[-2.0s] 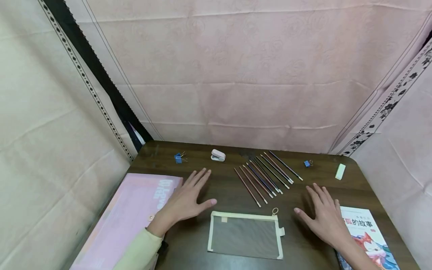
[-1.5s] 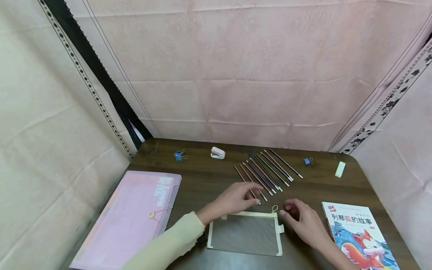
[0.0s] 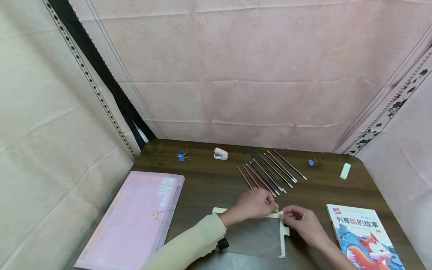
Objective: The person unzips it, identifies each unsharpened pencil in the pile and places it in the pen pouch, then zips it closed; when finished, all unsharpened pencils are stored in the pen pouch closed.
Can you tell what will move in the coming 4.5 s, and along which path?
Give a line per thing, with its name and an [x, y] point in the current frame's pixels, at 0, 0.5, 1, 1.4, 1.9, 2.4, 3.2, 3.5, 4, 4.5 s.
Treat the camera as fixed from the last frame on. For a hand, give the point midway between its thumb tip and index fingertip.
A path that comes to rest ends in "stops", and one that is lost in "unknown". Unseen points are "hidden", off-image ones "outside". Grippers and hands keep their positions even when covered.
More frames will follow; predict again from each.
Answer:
mesh zipper pen pouch: [248, 234] [246, 236] [251, 230] [253, 228] [249, 227] [244, 223] [242, 201] [238, 201] [235, 203] [218, 212]
left hand: [273, 208] [258, 210] [236, 201] [222, 199] [213, 195] [209, 186] [227, 191] [231, 191] [227, 195] [221, 200]
right hand: [279, 215] [277, 217] [286, 217] [287, 217] [284, 220] [280, 221] [266, 213] [261, 215] [256, 216] [258, 202]

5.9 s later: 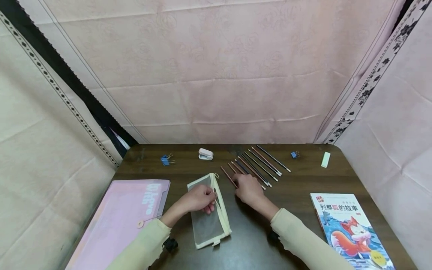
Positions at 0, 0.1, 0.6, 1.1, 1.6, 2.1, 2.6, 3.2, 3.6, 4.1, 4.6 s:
pink unsharpened pencil: [234, 184] [234, 184] [228, 173] [228, 181] [220, 193] [219, 201] [214, 210] stops
right hand: [233, 184] [232, 185] [229, 178] [226, 183] [220, 199] [220, 203] [221, 195] [237, 173] [240, 179] [239, 179] [236, 175]

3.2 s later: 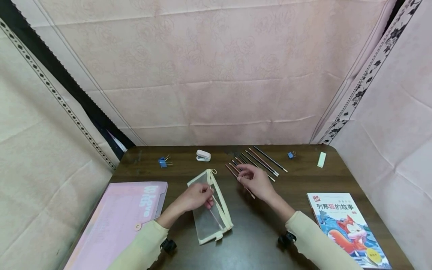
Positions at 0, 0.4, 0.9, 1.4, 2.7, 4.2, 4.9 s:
pink unsharpened pencil: [240, 181] [240, 180] [240, 180] [232, 177] [220, 187] [222, 202] hidden
right hand: [235, 174] [238, 179] [237, 180] [234, 176] [218, 194] [221, 201] [245, 164]

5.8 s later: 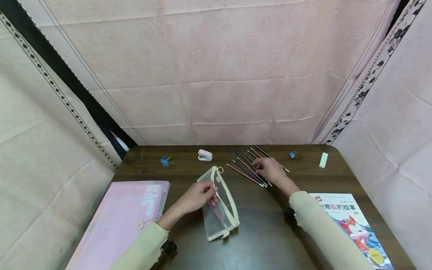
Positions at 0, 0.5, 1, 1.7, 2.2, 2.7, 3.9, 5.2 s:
dark striped unsharpened pencil: [257, 170] [256, 168] [250, 165] [228, 188] [225, 197] [219, 210] hidden hidden
black striped unsharpened pencil: [260, 167] [260, 167] [260, 167] [260, 167] [260, 167] [260, 167] [260, 166] [253, 157]
right hand: [253, 168] [254, 166] [247, 160] [228, 185] [223, 191] [229, 182] [255, 162] [249, 155]

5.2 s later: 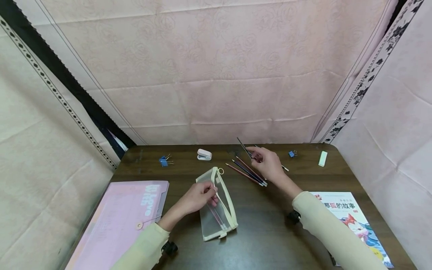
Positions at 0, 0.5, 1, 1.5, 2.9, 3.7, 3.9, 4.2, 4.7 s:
black striped unsharpened pencil: [252, 157] [241, 164] [229, 184] [226, 194] [226, 194] [225, 198] [225, 199] [225, 195] [225, 194]
right hand: [248, 155] [239, 160] [229, 180] [225, 189] [226, 187] [225, 191] [224, 191] [226, 186] [223, 189]

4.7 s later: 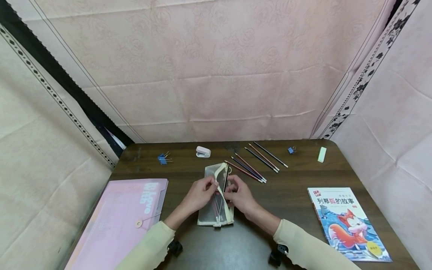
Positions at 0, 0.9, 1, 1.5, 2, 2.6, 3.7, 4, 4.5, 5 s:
right hand: [222, 187] [224, 185] [224, 187] [220, 191] [221, 194] [219, 194] [241, 166] [259, 147] [267, 151] [267, 151]

